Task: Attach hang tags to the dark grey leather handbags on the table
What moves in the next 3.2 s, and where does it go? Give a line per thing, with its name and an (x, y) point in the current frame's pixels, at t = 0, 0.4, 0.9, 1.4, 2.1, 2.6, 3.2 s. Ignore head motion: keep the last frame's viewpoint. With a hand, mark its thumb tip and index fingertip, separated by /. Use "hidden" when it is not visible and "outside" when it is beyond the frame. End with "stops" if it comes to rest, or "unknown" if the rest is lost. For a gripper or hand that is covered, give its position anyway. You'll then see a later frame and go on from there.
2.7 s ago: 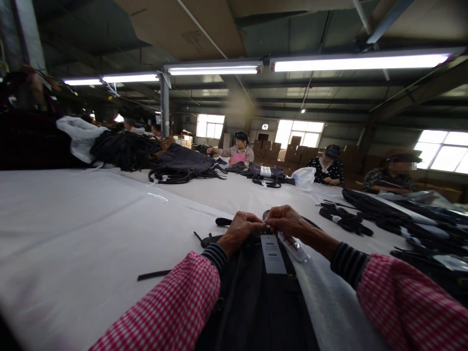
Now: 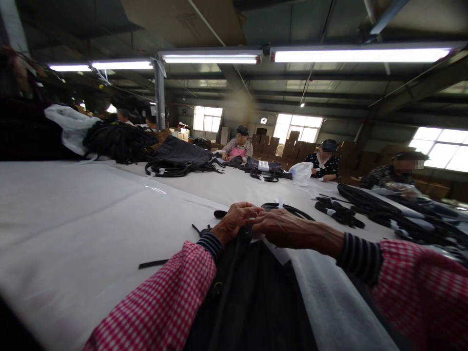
small tag in clear plastic sleeve: (257, 237) (267, 215) (263, 210) (260, 216) (260, 219) (253, 214) (275, 247)
left hand: (260, 210)/(258, 211) (259, 207)/(256, 208) (258, 205)/(253, 205) (258, 207)/(256, 207) (257, 213)/(258, 208) (253, 206)/(249, 201) (272, 255)/(282, 239)

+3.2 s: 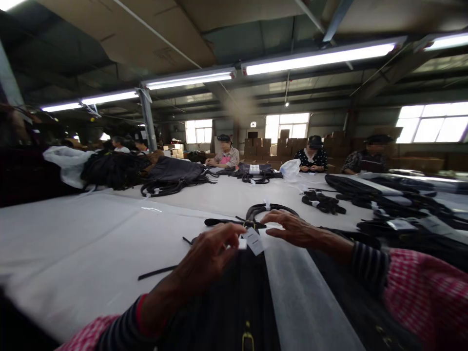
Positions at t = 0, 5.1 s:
left hand: (239, 249)/(248, 235) (295, 281)/(302, 254)
right hand: (268, 233)/(260, 228) outside

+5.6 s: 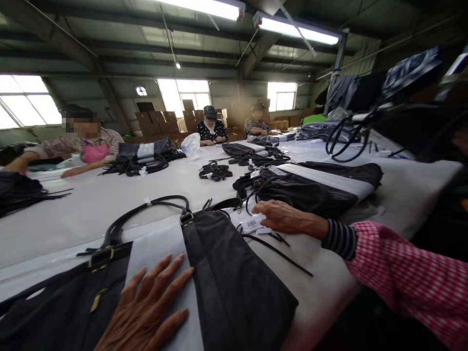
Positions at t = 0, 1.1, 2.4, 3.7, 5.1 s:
grey paper hang tag: (252, 223) (252, 223) hidden (190, 237) (154, 269)
left hand: (181, 307)/(193, 272) (179, 306)/(192, 272) (114, 322)/outside (93, 278)/(108, 267) (96, 270)/(104, 261)
right hand: (264, 222)/(253, 219) (286, 225)/(273, 218) (137, 283)/(127, 275) (118, 263)/(121, 268) (122, 269)/(123, 269)

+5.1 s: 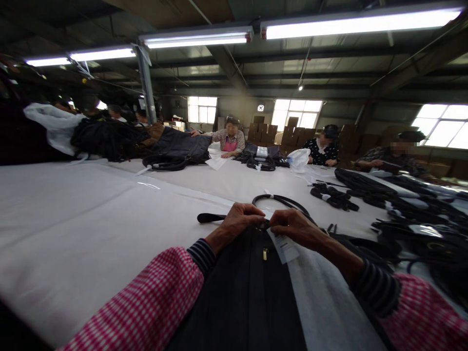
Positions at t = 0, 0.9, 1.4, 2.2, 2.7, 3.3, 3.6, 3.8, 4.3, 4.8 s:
grey paper hang tag: (284, 247) (281, 244) (280, 242) (279, 244) (274, 235) (274, 238) (274, 238) (274, 238) (272, 238) (269, 239)
right hand: (273, 230)/(272, 231) (276, 238)/(279, 245) (276, 229)/(275, 231) (273, 231)/(273, 234) (270, 216)/(272, 223) (267, 216)/(270, 223) (267, 215)/(269, 223) (267, 215)/(269, 223) (267, 216)/(270, 219) (272, 218)/(272, 218)

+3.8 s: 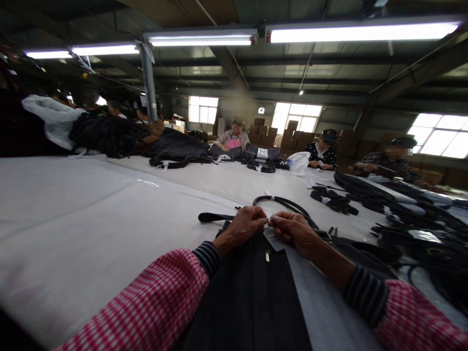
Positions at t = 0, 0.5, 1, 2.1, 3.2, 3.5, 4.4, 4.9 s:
grey paper hang tag: (276, 240) (275, 239) (271, 240) (261, 242) (266, 241) stops

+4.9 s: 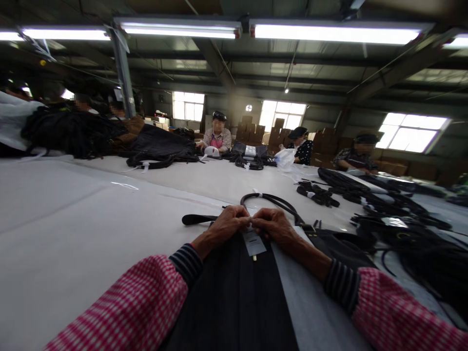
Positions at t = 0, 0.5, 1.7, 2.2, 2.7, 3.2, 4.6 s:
small tag in clear plastic sleeve: hidden hidden hidden hidden (381, 263) (397, 219) (256, 221)
left hand: (252, 220)/(250, 223) (255, 217)/(249, 220) (250, 269)/(246, 262) unknown
right hand: (250, 220)/(252, 225) (250, 215)/(252, 220) (352, 278)/(347, 280) outside (399, 276)/(406, 284) (403, 220)/(391, 226) (281, 213)/(282, 200)

